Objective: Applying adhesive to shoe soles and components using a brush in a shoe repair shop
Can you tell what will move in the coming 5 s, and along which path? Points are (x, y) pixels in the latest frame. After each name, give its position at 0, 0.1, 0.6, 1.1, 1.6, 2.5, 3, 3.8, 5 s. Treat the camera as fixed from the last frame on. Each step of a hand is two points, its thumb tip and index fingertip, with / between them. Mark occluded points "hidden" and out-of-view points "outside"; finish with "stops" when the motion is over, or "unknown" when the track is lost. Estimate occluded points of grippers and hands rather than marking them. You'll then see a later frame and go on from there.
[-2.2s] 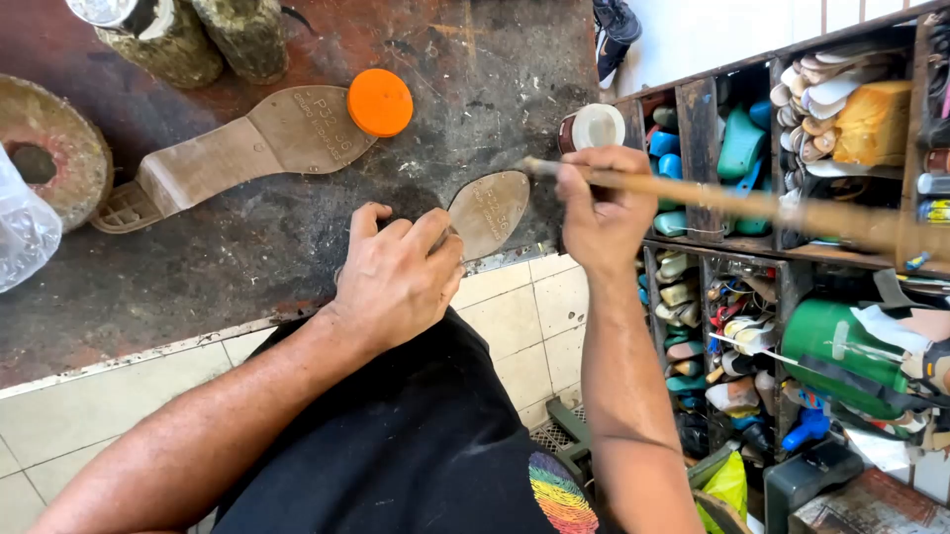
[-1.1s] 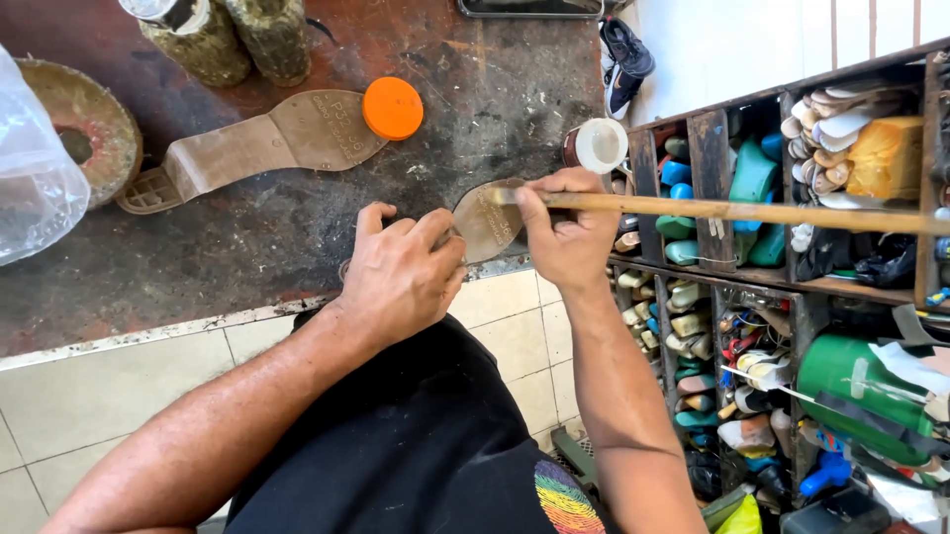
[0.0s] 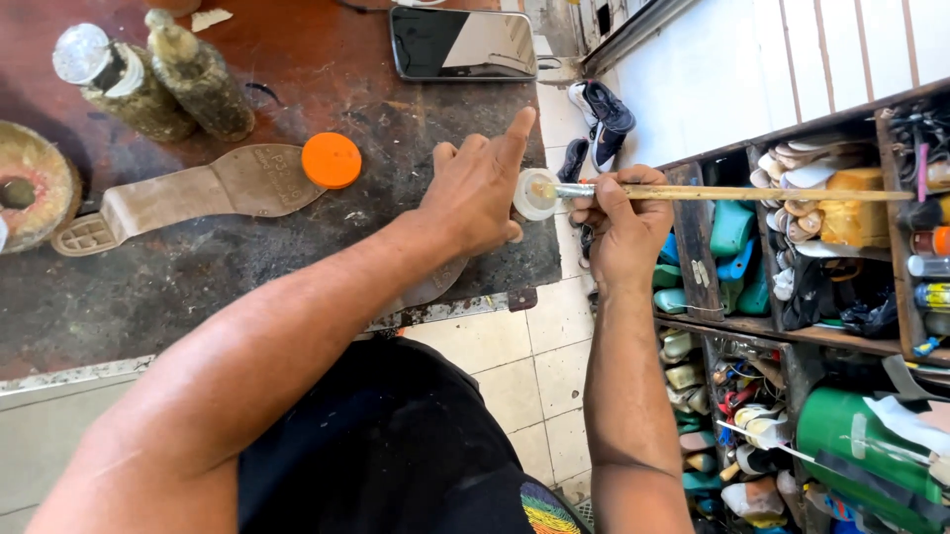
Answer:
long wooden-handled brush: (727, 193) (697, 194) (603, 265) (624, 279) (556, 251) (631, 341) (630, 255) (610, 391) (627, 288)
brown shoe sole: (430, 285) (430, 285) (355, 297) (339, 284) (331, 287) (348, 283) (355, 282) (354, 281) (363, 278)
left hand: (510, 232)/(527, 113) (480, 226)/(496, 116) (345, 341)/(343, 293) (334, 319)/(330, 294) (337, 315)/(333, 290) (345, 315)/(342, 286) (345, 315)/(344, 287) (343, 313)/(345, 282) (351, 312)/(346, 284)
right hand: (606, 178)/(624, 179) (598, 185)/(611, 190) (445, 263)/(465, 251) (470, 232)/(490, 234) (412, 252)/(434, 248) (474, 276)/(490, 285) (480, 231)/(501, 232) (433, 344)/(441, 355) (485, 233)/(502, 234)

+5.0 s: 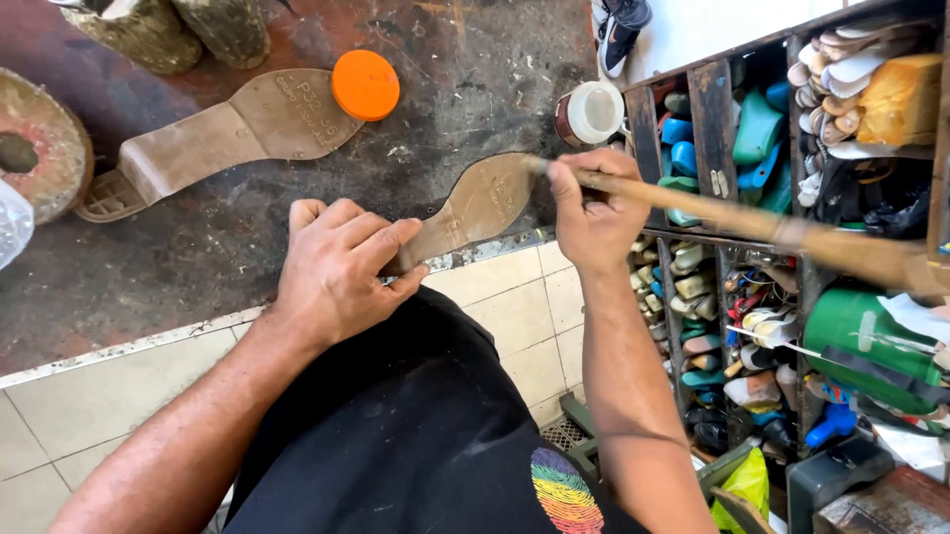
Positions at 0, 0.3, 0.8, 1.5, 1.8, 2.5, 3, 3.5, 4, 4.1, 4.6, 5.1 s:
long wooden-handled brush: (727, 215) (670, 179) (661, 180) (687, 370) (698, 378) (733, 217) (679, 303) (844, 102) (837, 61) (826, 65) (690, 187) (668, 292)
brown shoe sole: (448, 225) (439, 229) (442, 231) (444, 228) (446, 227) (445, 225) (447, 223) (433, 203) (433, 203) (433, 203) (444, 204) (409, 215)
left hand: (424, 259)/(418, 231) (418, 257)/(415, 230) (416, 257)/(412, 234) (416, 252)/(411, 234) (418, 258)/(414, 232) (417, 254)/(413, 230) (423, 257)/(415, 228) (563, 261)/(543, 104) (583, 147)/(597, 28) (574, 172)/(588, 38) (409, 269)/(404, 242) (368, 262)/(365, 265)
right hand: (559, 162)/(578, 162) (477, 220)/(498, 217) (472, 187)/(491, 186) (483, 285)/(499, 298) (512, 280)/(520, 304) (543, 153)/(568, 160) (508, 139)/(528, 148) (649, 103)/(657, 93) (680, 80)/(699, 69) (677, 83)/(697, 72) (575, 219)/(590, 194) (452, 205)/(465, 211)

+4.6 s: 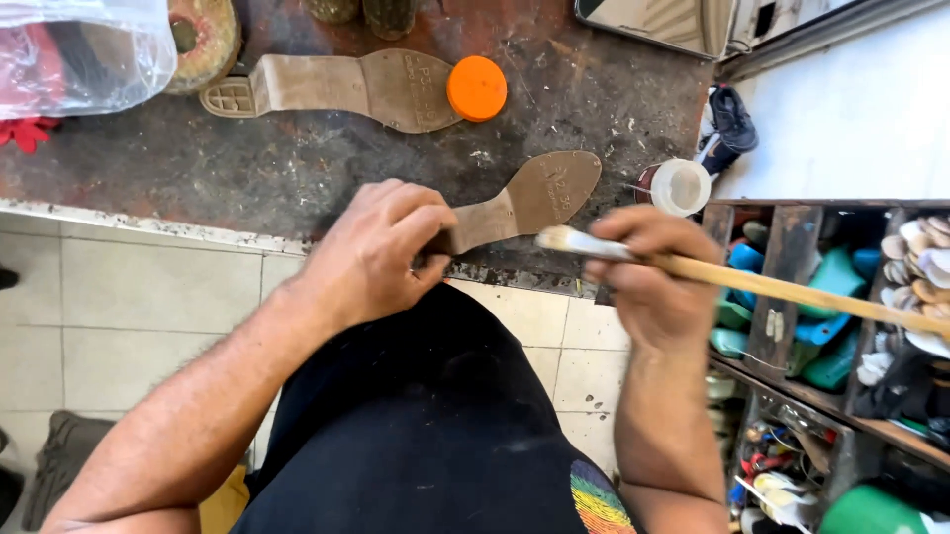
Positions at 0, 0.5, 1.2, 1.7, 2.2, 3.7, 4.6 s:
long wooden-handled brush: (742, 282) (685, 375) (682, 223) (647, 256) (700, 303) (621, 184) (675, 368)
brown shoe sole: (497, 217) (462, 212) (460, 211) (457, 218) (470, 210) (438, 215) (467, 211)
left hand: (441, 262)/(447, 232) (408, 237)/(404, 239) (397, 239)/(401, 231) (400, 237)/(405, 232) (401, 230)/(400, 231) (399, 229)/(384, 243) (396, 227)/(388, 241)
right hand: (616, 273)/(639, 255) (505, 218)/(514, 228) (507, 186)/(537, 184) (478, 195)/(499, 199) (548, 226)/(575, 236) (439, 207)/(467, 198) (512, 252)/(521, 272)

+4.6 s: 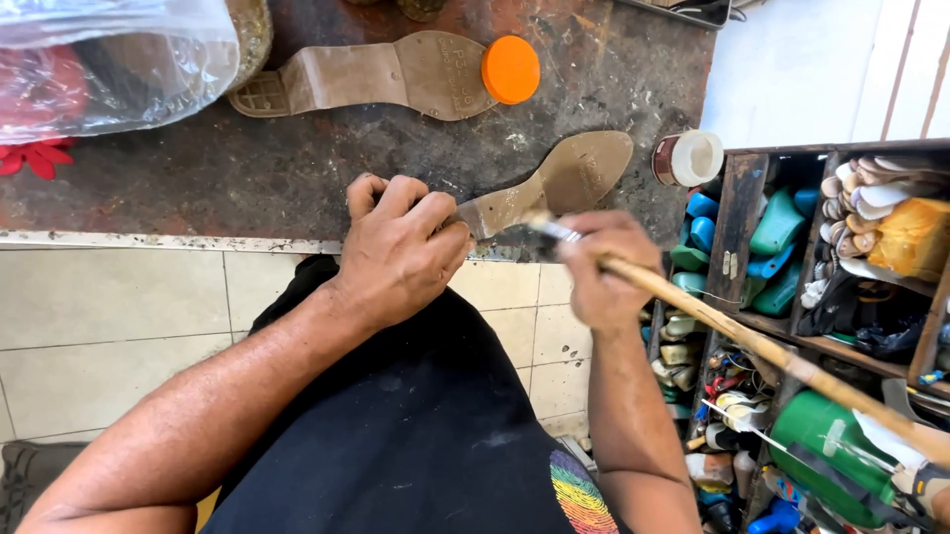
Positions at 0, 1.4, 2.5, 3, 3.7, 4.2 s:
long wooden-handled brush: (738, 332) (738, 308) (723, 207) (704, 240) (683, 246) (684, 329)
brown shoe sole: (520, 202) (523, 203) (504, 208) (485, 214) (476, 219) (476, 215)
left hand: (458, 225)/(448, 240) (458, 230)/(450, 234) (459, 229)/(449, 237) (454, 228)/(447, 232) (449, 242)/(442, 213) (448, 241)/(444, 207)
right hand: (568, 239)/(577, 256) (558, 238)/(580, 250) (524, 180)/(550, 184) (488, 178)/(512, 184) (486, 208)/(521, 208) (492, 197)/(515, 213)

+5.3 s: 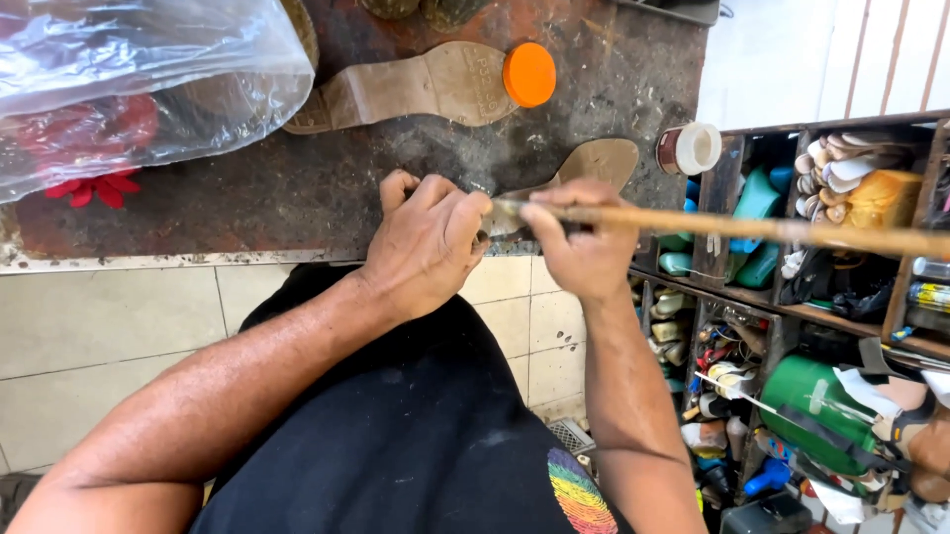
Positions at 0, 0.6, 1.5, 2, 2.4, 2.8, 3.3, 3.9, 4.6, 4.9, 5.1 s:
long wooden-handled brush: (720, 225) (770, 248) (740, 227) (742, 296) (767, 319) (938, 223) (918, 148) (845, 188) (776, 210) (871, 261) (911, 310)
brown shoe sole: (528, 200) (541, 202) (521, 210) (522, 211) (544, 203) (574, 197) (574, 197) (574, 197) (555, 224) (584, 237) (619, 285)
left hand: (483, 239)/(484, 211) (486, 238)/(483, 210) (487, 236)/(483, 215) (487, 234)/(485, 211) (489, 239)/(489, 205) (590, 254)/(577, 160) (691, 175)/(752, 89) (470, 260)/(481, 167) (526, 231)/(527, 147) (557, 240)/(557, 160) (610, 291)/(620, 213)
right hand: (517, 204)/(537, 201) (606, 168)/(631, 172) (549, 194)/(574, 194) (559, 206)/(569, 221) (566, 267)/(590, 273) (793, 176)/(812, 169) (773, 137)/(788, 134) (825, 164)/(821, 163) (595, 231)/(617, 207) (669, 286)/(696, 280) (704, 304)/(735, 299)

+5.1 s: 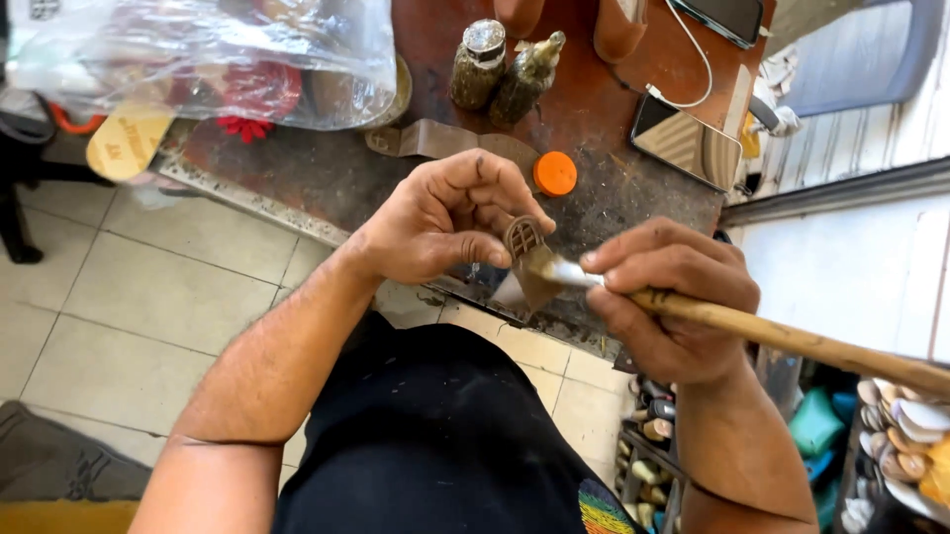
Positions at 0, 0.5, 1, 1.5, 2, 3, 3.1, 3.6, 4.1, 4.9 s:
long wooden-handled brush: (745, 325) (740, 322) outside (526, 427) outside outside (435, 517) (458, 514) (424, 445) (483, 533)
brown shoe sole: (531, 279) (536, 370) (408, 432) (290, 507) outside (280, 486) (276, 489) outside (288, 492) outside
left hand: (510, 258)/(529, 196) (512, 391)/(513, 346) (379, 465)/(371, 408) outside/(237, 470) outside/(200, 471) outside/(299, 382) outside/(299, 388) outside/(260, 421) (205, 492)/(329, 385) (94, 512)/(271, 398)
right hand: (580, 288)/(604, 289) (596, 299)/(639, 302) (464, 503)/(477, 519) (387, 422)/(425, 411) outside (229, 533)/(271, 508) (243, 515)/(284, 492) (335, 514)/(363, 518) (292, 462)/(320, 448) (286, 463)/(304, 493)

